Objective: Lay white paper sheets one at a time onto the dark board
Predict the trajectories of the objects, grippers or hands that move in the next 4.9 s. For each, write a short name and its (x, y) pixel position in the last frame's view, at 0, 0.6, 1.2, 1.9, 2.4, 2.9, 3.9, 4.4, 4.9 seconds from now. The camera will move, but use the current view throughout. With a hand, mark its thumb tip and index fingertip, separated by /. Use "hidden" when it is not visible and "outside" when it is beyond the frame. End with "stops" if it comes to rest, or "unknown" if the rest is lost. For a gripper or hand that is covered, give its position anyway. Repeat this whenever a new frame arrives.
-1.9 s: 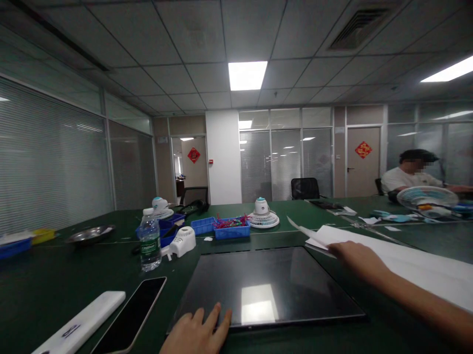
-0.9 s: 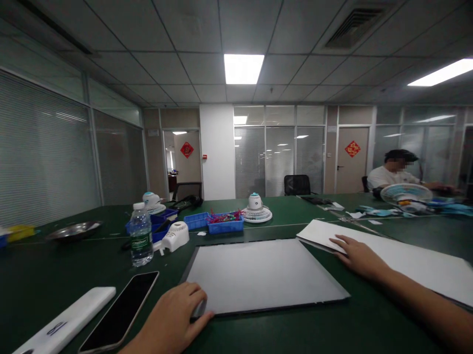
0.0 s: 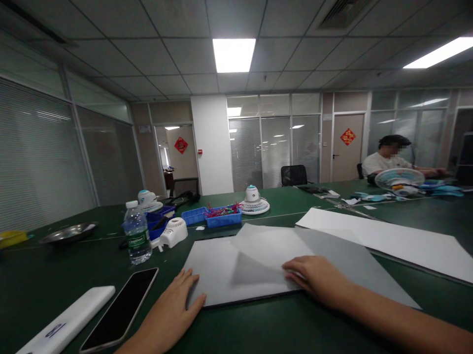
translucent white sheet: (310, 258) (273, 259) (258, 265) (258, 265) (258, 265) (258, 265) hidden hidden hidden
opaque white paper sheet: (384, 241) (384, 241) (384, 241) (367, 242) (269, 263) (260, 264) (268, 266) stops
translucent white sheet: hidden hidden hidden (392, 247) (392, 247) (392, 247) (392, 247) (413, 254) (380, 240)
left hand: (206, 294)/(200, 277) (205, 289)/(197, 272) (204, 296)/(203, 276) (198, 293)/(197, 275) (206, 292)/(197, 273) (207, 296)/(197, 273) (209, 300)/(196, 276) (210, 300)/(199, 276) (213, 303)/(197, 274)
right hand: (293, 267)/(286, 265) (292, 274)/(284, 268) (319, 241)/(314, 227) (322, 235)/(321, 237) (289, 288)/(276, 268) (291, 284)/(282, 263) (327, 241)/(337, 242) (332, 238)/(341, 239) (314, 238)/(316, 235)

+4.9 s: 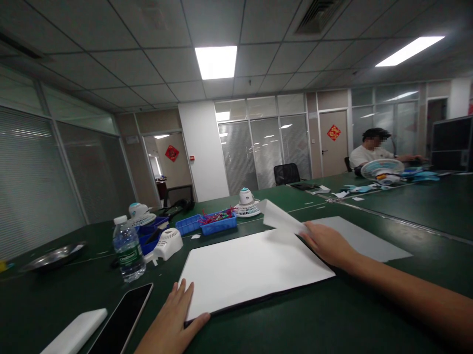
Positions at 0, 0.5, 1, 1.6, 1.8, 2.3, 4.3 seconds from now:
translucent white sheet: (333, 234) (276, 260) (271, 262) (233, 274) (233, 273) (238, 266) (341, 251)
left hand: (206, 313)/(189, 285) (203, 315)/(188, 283) (200, 314)/(187, 290) (201, 320)/(190, 288) (201, 319)/(191, 288) (199, 317)/(196, 293) (290, 267)/(291, 257)
right hand: (302, 235)/(304, 231) (284, 284)/(271, 266) (307, 239)/(319, 235) (293, 258)/(295, 240) (291, 257)/(291, 241) (305, 225)/(299, 227) (344, 265)/(332, 249)

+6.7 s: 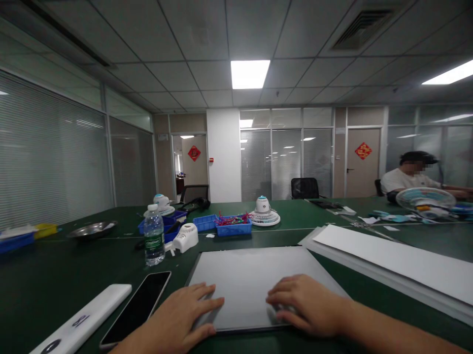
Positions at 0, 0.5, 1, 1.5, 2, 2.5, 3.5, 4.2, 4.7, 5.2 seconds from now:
translucent white sheet: hidden hidden hidden (422, 275) (422, 275) (422, 275) (422, 275) (402, 270) (365, 261) (328, 290)
opaque white paper sheet: (399, 262) (399, 262) (413, 270) (331, 279) (306, 284) (288, 284) (272, 288) stops
left hand: (208, 330)/(225, 300) (214, 331)/(227, 295) (221, 328)/(222, 286) (217, 314)/(215, 279) (215, 297)/(212, 275) (214, 296)/(209, 278) (217, 307)/(209, 283) (218, 310)/(209, 283) (215, 312)/(208, 284) (216, 306)/(208, 282)
right hand: (287, 301)/(273, 292) (350, 257)/(354, 253) (347, 251)/(348, 255) (291, 309)/(283, 295) (297, 320)/(284, 300) (297, 318)/(286, 303) (342, 258)/(353, 249) (355, 259)/(352, 263) (343, 248)/(345, 253) (294, 307)/(290, 309)

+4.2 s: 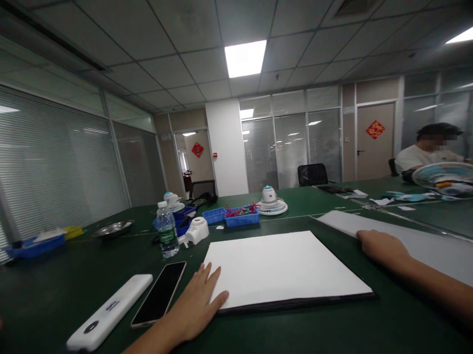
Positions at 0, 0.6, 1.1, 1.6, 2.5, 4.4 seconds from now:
translucent white sheet: (410, 246) (371, 239) (324, 265) (318, 267) (278, 266) hidden
right hand: (365, 240)/(361, 244) (351, 230)/(354, 235) (301, 287)/(298, 290) (311, 302)/(287, 293) unknown

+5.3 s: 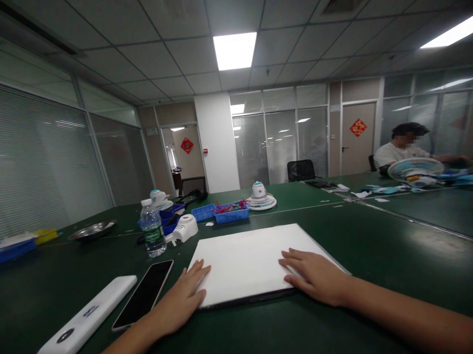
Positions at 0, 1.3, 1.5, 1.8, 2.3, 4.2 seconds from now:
dark flat board: (255, 298) (268, 283) (268, 286) (269, 291) (273, 299) (312, 287)
translucent white sheet: (262, 261) (255, 254) (258, 255) (261, 258) (261, 262) (336, 258)
left hand: (204, 290)/(209, 267) (209, 315)/(209, 262) (209, 314)/(209, 262) (208, 316)/(210, 264) (207, 304)/(211, 305) (278, 277)/(285, 269)
right hand: (287, 280)/(278, 262) (316, 229)/(311, 213) (316, 228)/(312, 217) (314, 233)/(304, 229) (311, 241)/(311, 246) (355, 271)/(346, 263)

